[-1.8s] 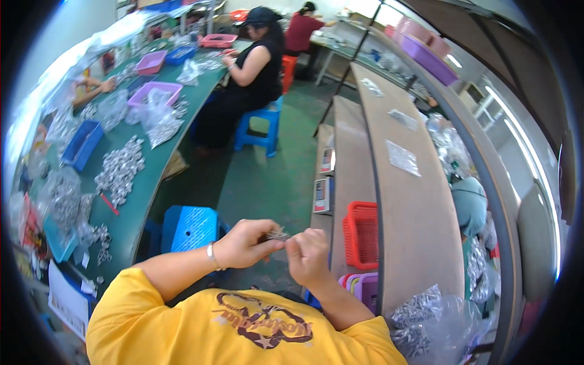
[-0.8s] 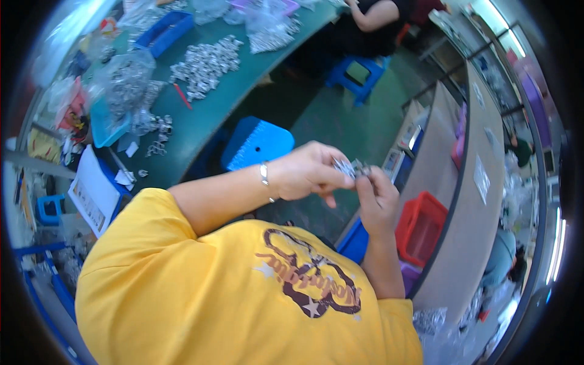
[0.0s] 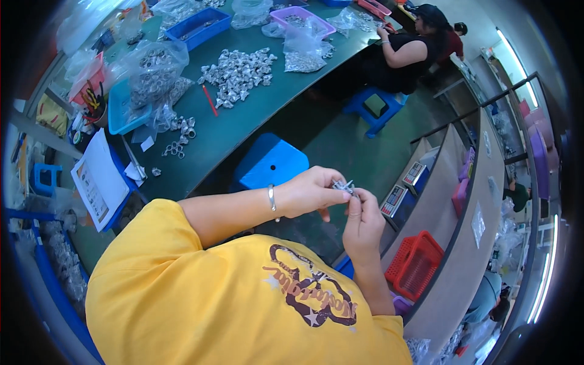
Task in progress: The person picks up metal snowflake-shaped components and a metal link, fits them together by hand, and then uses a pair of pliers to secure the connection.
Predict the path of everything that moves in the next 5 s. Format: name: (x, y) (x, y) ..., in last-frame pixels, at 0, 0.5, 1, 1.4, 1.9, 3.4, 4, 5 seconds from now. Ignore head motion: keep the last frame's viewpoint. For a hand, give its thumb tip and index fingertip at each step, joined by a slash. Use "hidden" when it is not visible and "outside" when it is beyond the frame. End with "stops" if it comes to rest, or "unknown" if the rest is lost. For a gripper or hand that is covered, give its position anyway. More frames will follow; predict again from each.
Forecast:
bunch of interlocked silver metal components: (345, 187) (342, 176) (329, 170) (332, 170) (330, 180) (340, 196) (337, 205) (341, 195)
left hand: (352, 195)/(350, 199) (345, 187)/(342, 184) (333, 183)/(330, 181) (329, 160)/(326, 175) (327, 163)/(319, 181) (336, 183)/(337, 195) (323, 193)/(338, 193) (332, 193)/(334, 187)
right hand: (352, 199)/(354, 191) (349, 181)/(350, 190) (345, 171)/(338, 192) (340, 174)/(337, 190) (333, 189)/(339, 190) (351, 200)/(356, 193) (335, 217)/(344, 200) (343, 201)/(341, 188)

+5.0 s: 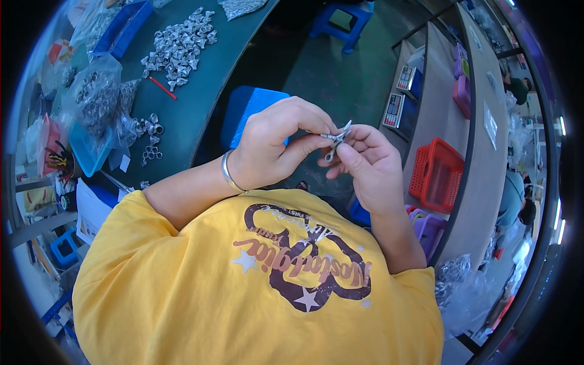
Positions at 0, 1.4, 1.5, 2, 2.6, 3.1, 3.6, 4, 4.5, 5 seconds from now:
bunch of interlocked silver metal components: (337, 140) (210, 147) (185, 174) (130, 225) (146, 254) (125, 234) (96, 194) (111, 174) (123, 144) (130, 135)
yellow-handled needle-nose pliers: (59, 159) (59, 159) (59, 159) (59, 159) (65, 158) (53, 151) (101, 149) (153, 142) (165, 109) (171, 105)
left hand: (325, 141)/(324, 135) (205, 150)/(210, 146) (183, 180)/(187, 176) (132, 231)/(132, 227) (146, 257)/(144, 252) (126, 238)/(122, 232) (100, 201)/(93, 197) (116, 179)/(109, 173) (118, 149)/(120, 141) (131, 140)/(122, 136)
right hand: (342, 145)/(334, 128) (264, 98)/(258, 90) (212, 126)/(205, 120) (94, 146)/(90, 147) (64, 152)/(61, 163) (56, 136)/(51, 137) (118, 161)/(116, 156) (173, 149)/(151, 138) (195, 107)/(167, 98) (203, 104)/(176, 98)

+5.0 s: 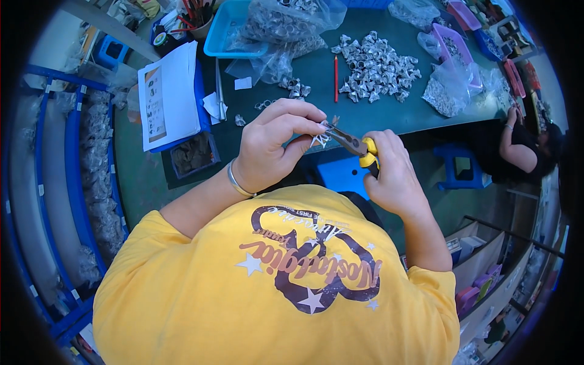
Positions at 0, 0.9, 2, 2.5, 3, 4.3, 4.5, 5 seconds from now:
bunch of interlocked silver metal components: (323, 133) (319, 129) (313, 112) (305, 129) (313, 122) (332, 129) (327, 118) (328, 128)
yellow-handled needle-nose pliers: (364, 150) (370, 141) (349, 155) (357, 145) (359, 139) (364, 158) (366, 150) (359, 153)
left hand: (316, 134)/(320, 128) (316, 112)/(315, 131) (293, 97)/(305, 111) (295, 102)/(308, 130) (303, 106)/(316, 131) (324, 138)/(324, 149) (320, 124)/(328, 136) (315, 128)/(328, 140)
right hand: (374, 172)/(368, 145) (382, 149)/(377, 126) (354, 179)/(345, 150) (361, 160)/(358, 128) (368, 149)/(364, 122) (368, 182)/(358, 162) (371, 171)/(363, 148) (362, 172)/(354, 146)

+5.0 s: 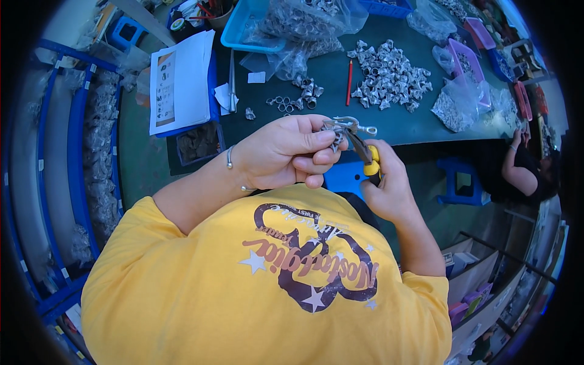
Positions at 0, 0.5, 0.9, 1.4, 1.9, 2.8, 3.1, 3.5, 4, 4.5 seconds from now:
yellow-handled needle-nose pliers: (369, 158) (368, 152) (368, 164) (371, 167) (372, 160) (380, 174) (368, 167) (370, 156) (366, 166) (377, 158)
left hand: (331, 128)/(343, 141) (334, 125)/(343, 146) (349, 131)/(351, 141) (353, 131)/(352, 141) (347, 136)/(345, 151) (352, 158)/(342, 164) (341, 145)/(339, 148) (339, 138)/(338, 136) (345, 142)/(338, 141) (324, 133)/(329, 128)
right hand: (369, 176)/(364, 150) (365, 166)/(363, 142) (356, 182)/(358, 164) (361, 195)/(358, 175) (367, 178)/(365, 156) (382, 202)/(375, 182) (367, 194)/(361, 174) (369, 174)/(364, 152) (366, 190)/(361, 172) (384, 176)/(382, 161)

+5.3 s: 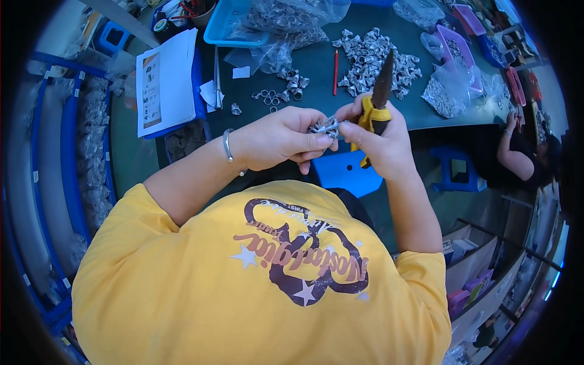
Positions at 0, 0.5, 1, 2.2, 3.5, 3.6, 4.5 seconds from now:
bunch of interlocked silver metal components: (327, 129) (332, 138) (328, 112) (320, 100) (321, 100) (324, 96) (307, 97)
yellow-handled needle-nose pliers: (375, 111) (385, 126) (384, 134) (371, 134) (362, 131) (362, 129) (373, 140)
left hand: (333, 138)/(334, 143) (322, 129)/(329, 135) (325, 110)/(333, 103) (309, 93)/(317, 92) (319, 101)/(319, 99) (317, 99)/(319, 98) (307, 92)/(314, 92)
right hand: (344, 123)/(355, 107) (349, 138)/(368, 119) (345, 132)/(367, 118) (365, 142)/(367, 112) (370, 139)/(363, 102) (369, 137)/(364, 102) (373, 151)/(368, 118)

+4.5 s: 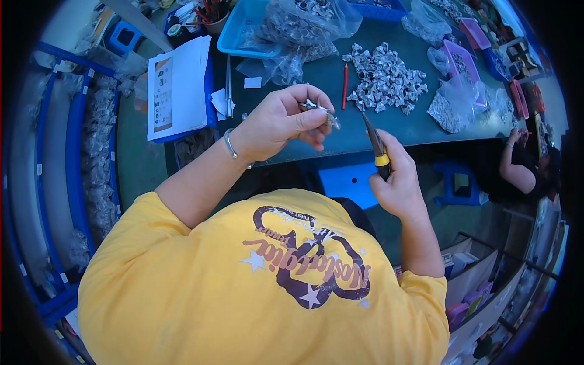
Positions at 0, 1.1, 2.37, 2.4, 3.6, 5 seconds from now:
bunch of interlocked silver metal components: (320, 113) (348, 159) (350, 156) (351, 158) (337, 145) (346, 139)
yellow-handled needle-nose pliers: (381, 156) (371, 171) (369, 184) (370, 186) (378, 149) (377, 150)
left hand: (321, 109)/(327, 109) (332, 150)/(344, 134) (360, 173)/(350, 181) (359, 178)/(349, 182) (345, 154)/(340, 157) (329, 125)/(335, 132)
right hand: (380, 166)/(377, 135) (371, 172)/(362, 143) (356, 182)/(359, 164) (357, 184)/(359, 166) (351, 149)/(365, 137) (352, 151)/(361, 144)

